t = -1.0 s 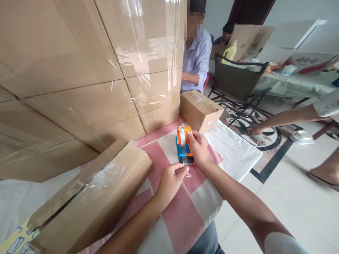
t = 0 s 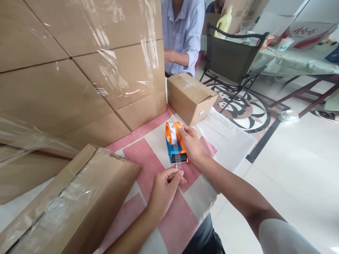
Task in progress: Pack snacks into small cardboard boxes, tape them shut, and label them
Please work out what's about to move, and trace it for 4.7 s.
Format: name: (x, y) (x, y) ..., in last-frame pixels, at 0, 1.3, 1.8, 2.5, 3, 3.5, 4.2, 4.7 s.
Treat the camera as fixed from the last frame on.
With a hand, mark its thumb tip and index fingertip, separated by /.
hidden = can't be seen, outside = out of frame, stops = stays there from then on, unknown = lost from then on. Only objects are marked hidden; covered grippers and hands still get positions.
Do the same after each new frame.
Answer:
orange and blue tape dispenser: (176, 143) (175, 135) stops
small cardboard box: (74, 208) (74, 208) (74, 208) (74, 208) (75, 207) (65, 207) (75, 198) (76, 202)
strip of clear tape: (179, 168) (154, 198) outside outside (27, 220) (25, 221) (40, 209) (49, 201)
left hand: (183, 169)/(184, 182) (151, 193)/(158, 192) (126, 250)/(136, 214) outside outside/(36, 248) (58, 238)/outside (65, 231)/(42, 215) (62, 233)/(46, 216)
right hand: (178, 125)/(181, 135) (182, 158)/(181, 160) unknown

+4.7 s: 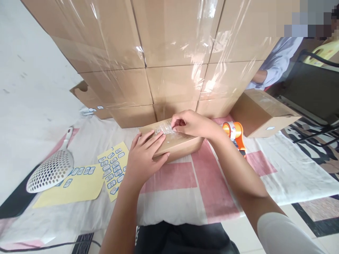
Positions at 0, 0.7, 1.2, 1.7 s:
small cardboard box: (171, 140) (174, 139) (183, 164) hidden
strip of clear tape: (169, 131) (177, 126) hidden hidden
left hand: (166, 150)/(166, 136) (166, 149)/(168, 137) (166, 161)/(148, 139) (240, 178)/(240, 153)
right hand: (177, 129)/(173, 131) (174, 128)/(181, 118) (213, 200)/(224, 146) unknown

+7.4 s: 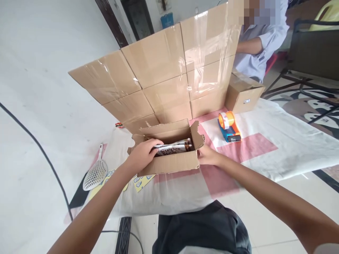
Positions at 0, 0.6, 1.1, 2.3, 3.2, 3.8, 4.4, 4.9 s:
orange and blue tape dispenser: (229, 127) (229, 127) (229, 127) (224, 129) (215, 132) (219, 132) (229, 125) (218, 127)
small cardboard box: (168, 150) (168, 154) (168, 147) (170, 142) (164, 144) stops
left hand: (158, 146)/(164, 145) (152, 179)/(145, 154) (163, 158)/(164, 143) (172, 150)/(168, 137) (216, 145)/(216, 149) (222, 157)/(222, 157) (218, 160)/(221, 161) (214, 157)/(214, 156)

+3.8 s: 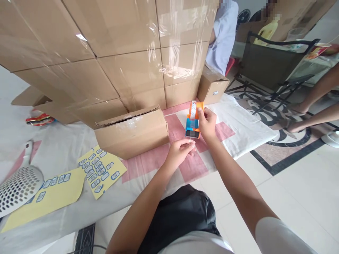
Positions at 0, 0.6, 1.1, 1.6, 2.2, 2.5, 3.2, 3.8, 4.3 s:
orange and blue tape dispenser: (194, 120) (202, 114) (193, 114) stops
strip of clear tape: (192, 142) (192, 144) (190, 140) (163, 142) (127, 123) (127, 122) (130, 120) (128, 123) (132, 121)
left hand: (196, 144)/(196, 144) (192, 147)/(195, 148) (189, 144)/(189, 144) (166, 142)/(158, 131) (130, 127)/(134, 131) (132, 127)/(134, 136) (133, 126)/(130, 136) (121, 130)/(121, 138) (143, 135)/(136, 123)
right hand: (200, 106)/(203, 118) (211, 101)/(207, 111) (189, 133)/(190, 131) (155, 136)/(161, 138) (122, 111)/(131, 116) (124, 113)/(130, 118) (132, 115)/(135, 119) (133, 118)/(134, 118) (134, 120)/(135, 118)

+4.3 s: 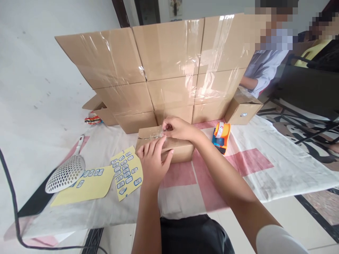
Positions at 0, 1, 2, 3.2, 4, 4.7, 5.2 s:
yellow label sheet with many stickers: (127, 172) (127, 172) (127, 172) (127, 172) (122, 168) (115, 216) (126, 217)
small blue-edged label sticker: hidden hidden hidden hidden hidden (105, 199) (105, 191)
left hand: (171, 149)/(167, 138) (170, 152)/(170, 141) (164, 152)/(163, 144) (141, 155)/(143, 152) (111, 161)/(106, 162) (116, 194)/(100, 186) (121, 191)/(116, 188)
right hand: (164, 133)/(165, 132) (162, 136)/(162, 112) (164, 139)/(165, 131) (164, 134)/(167, 130) (146, 147)/(143, 143) (109, 193)/(116, 194) (119, 185)/(127, 174)

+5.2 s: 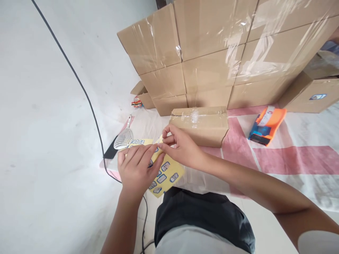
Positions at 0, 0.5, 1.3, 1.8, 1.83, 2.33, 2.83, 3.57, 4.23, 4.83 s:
yellow label sheet with many stickers: (163, 169) (159, 164) (159, 152) (164, 155) stops
small blue-edged label sticker: (150, 149) (150, 146) (157, 164) (203, 160) (206, 159) (242, 131) (240, 131) (231, 127) (225, 128) (223, 131)
left hand: (160, 153)/(158, 149) (146, 147)/(149, 147) (157, 164)/(154, 162) (200, 160)/(194, 152) (203, 160)/(196, 151) (227, 159)/(226, 145) (224, 167)/(227, 151) (226, 166)/(231, 155) (227, 165)/(232, 161) unknown
right hand: (159, 146)/(165, 140) (160, 146)/(165, 142) (163, 149)/(159, 140) (206, 164)/(203, 163) (209, 163)/(206, 162) (241, 134)/(245, 135) (242, 132)/(242, 133) (236, 130)/(228, 132) (231, 137)/(222, 132) (229, 142)/(220, 136)

